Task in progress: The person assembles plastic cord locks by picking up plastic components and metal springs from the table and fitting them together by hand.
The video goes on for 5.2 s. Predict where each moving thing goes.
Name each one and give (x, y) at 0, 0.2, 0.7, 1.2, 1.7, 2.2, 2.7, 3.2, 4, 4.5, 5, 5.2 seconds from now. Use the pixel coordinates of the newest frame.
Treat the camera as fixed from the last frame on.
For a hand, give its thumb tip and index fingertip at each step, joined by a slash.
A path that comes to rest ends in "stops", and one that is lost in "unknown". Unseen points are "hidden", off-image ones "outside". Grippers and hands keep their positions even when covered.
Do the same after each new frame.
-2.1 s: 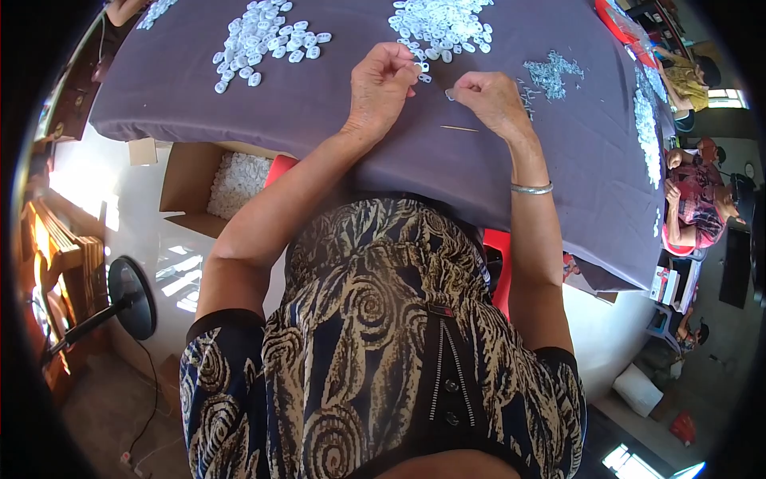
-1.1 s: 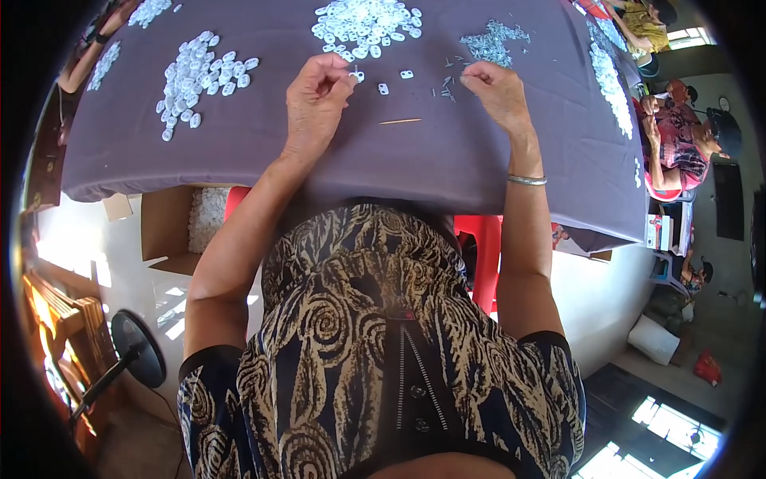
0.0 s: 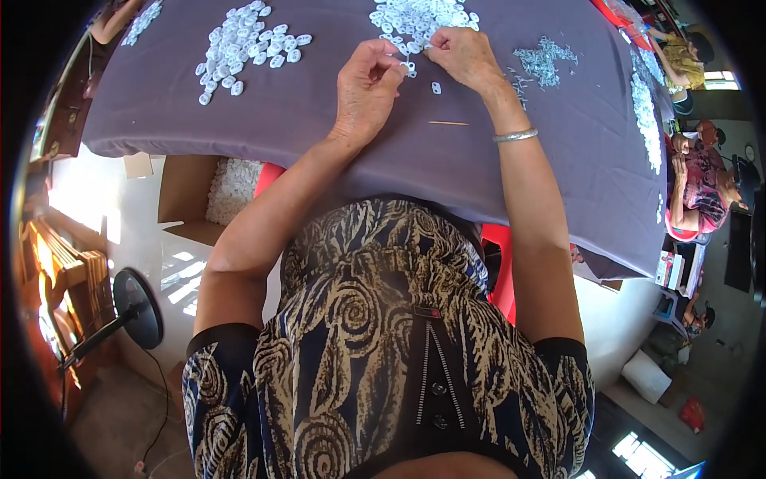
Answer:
white plastic cord lock plunger: (408, 67) (407, 67) (406, 70) (408, 70) (415, 73) (436, 97) stops
oval white cord lock housing: (427, 47) (445, 78) (458, 102) (458, 102) (456, 104) (440, 75) (441, 82) stops
left hand: (404, 70)/(397, 53) (402, 70)/(396, 53) (401, 70)/(396, 54) (404, 71)/(399, 56) (413, 76)/(407, 58) (429, 96)/(424, 70) (430, 97)/(424, 72) (431, 99)/(426, 73) stops
right hand: (429, 52)/(438, 50) (448, 76)/(456, 77) (491, 83)/(497, 90) (471, 96)/(472, 91) (458, 107)/(463, 100) (445, 72)/(441, 69) (445, 77)/(441, 74) stops

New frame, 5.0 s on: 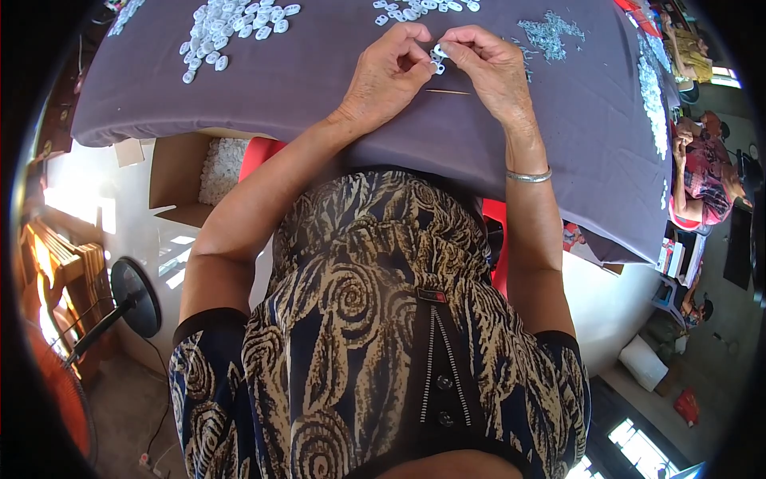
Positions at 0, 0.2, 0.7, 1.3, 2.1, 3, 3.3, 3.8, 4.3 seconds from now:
oval white cord lock housing: (440, 50) (440, 50) (441, 49) (438, 53) (445, 54) (436, 68) (431, 73) (425, 62) hidden
right hand: (446, 46)/(440, 41) (445, 45)/(441, 40) (446, 44)/(442, 40) (442, 49)/(439, 43) (439, 69)/(440, 49) (424, 76)/(439, 63) (422, 76)/(441, 73) (416, 67)/(438, 66) (402, 9)/(409, 4)

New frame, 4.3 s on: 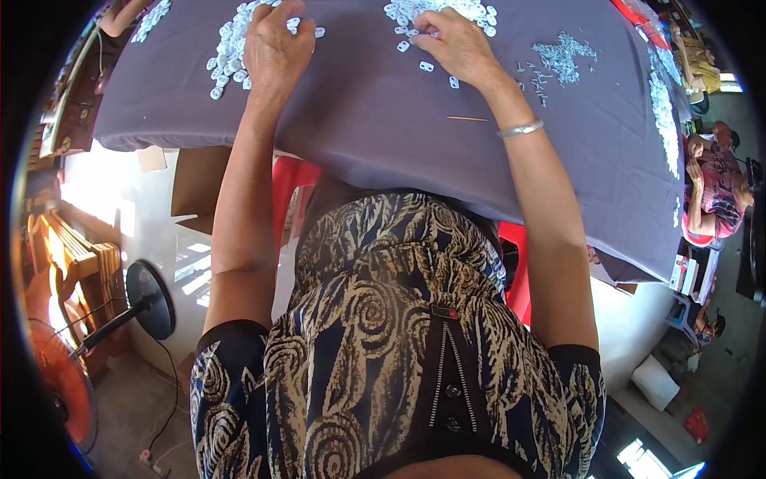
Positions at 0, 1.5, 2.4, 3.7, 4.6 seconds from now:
left hand: (307, 17)/(300, 2) (378, 54)/(376, 27) outside (406, 72)/(419, 56) (414, 73)/(424, 61)
right hand: (422, 35)/(429, 30) (473, 75)/(482, 71) (468, 79)/(478, 73) (469, 82)/(468, 67) (465, 78)/(471, 77)

